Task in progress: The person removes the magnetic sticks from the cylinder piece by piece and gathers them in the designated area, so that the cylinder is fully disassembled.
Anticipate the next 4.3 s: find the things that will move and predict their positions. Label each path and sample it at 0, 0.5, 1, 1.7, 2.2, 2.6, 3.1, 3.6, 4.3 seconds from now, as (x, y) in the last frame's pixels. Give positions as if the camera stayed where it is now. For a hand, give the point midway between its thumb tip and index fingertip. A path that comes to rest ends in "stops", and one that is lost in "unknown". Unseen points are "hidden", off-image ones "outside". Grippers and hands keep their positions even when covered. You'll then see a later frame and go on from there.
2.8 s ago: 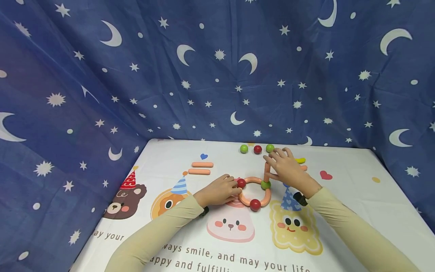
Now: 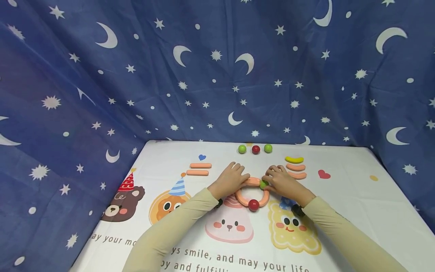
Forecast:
straight peach magnetic stick: (252, 181) (252, 181) (251, 185) (223, 169) (202, 156) stops
left hand: (247, 181) (246, 181) (245, 183) (217, 169) (197, 156) (196, 157) (194, 159) stops

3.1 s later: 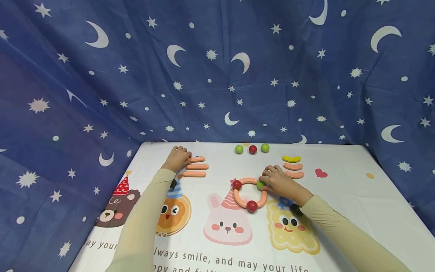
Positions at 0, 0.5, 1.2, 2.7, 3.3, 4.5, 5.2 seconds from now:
curved peach magnetic stick: (264, 198) (264, 198) (264, 198) (262, 203) (262, 204) (265, 207) (268, 207)
left hand: (190, 161) (188, 161) (189, 159) (253, 206) (253, 208) (258, 186) (257, 187)
right hand: (259, 186) (259, 186) (259, 186) (261, 203) (260, 203) (263, 208) (266, 208)

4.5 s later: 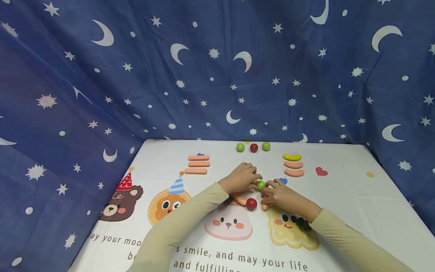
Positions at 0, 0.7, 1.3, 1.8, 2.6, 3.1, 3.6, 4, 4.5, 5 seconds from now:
curved peach magnetic stick: (266, 204) (269, 204) (288, 193) (292, 182) (295, 180) stops
left hand: (258, 184) (258, 184) (257, 184) (257, 185) (257, 185) (244, 181) (237, 182) (241, 182) (238, 182) (236, 183)
right hand: (263, 205) (266, 206) (289, 196) (294, 183) (299, 182) (275, 182) (258, 187) (257, 187) (258, 187) (268, 186)

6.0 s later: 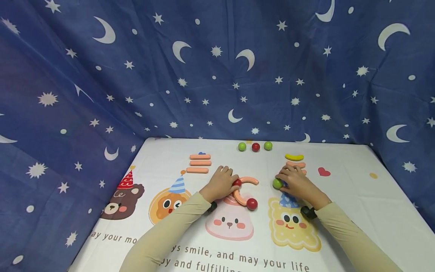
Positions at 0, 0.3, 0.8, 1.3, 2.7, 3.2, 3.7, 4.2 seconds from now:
green magnetic ball: (277, 184) (276, 183) (274, 180) (264, 167) (251, 153) stops
right hand: (277, 184) (276, 183) (273, 181) (263, 167) (251, 152) (255, 153) (253, 170) (248, 180)

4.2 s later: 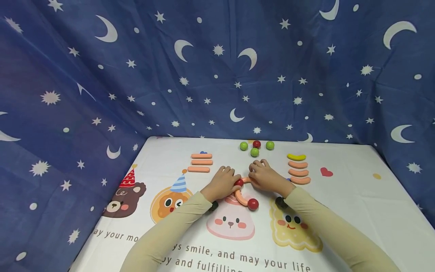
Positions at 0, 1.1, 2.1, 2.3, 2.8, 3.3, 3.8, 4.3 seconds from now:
curved peach magnetic stick: (249, 180) (251, 182) (257, 190) (263, 192) (299, 182) (322, 166) stops
right hand: (250, 179) (251, 181) (258, 189) (265, 192) (304, 183) (327, 168) (324, 166) (322, 164)

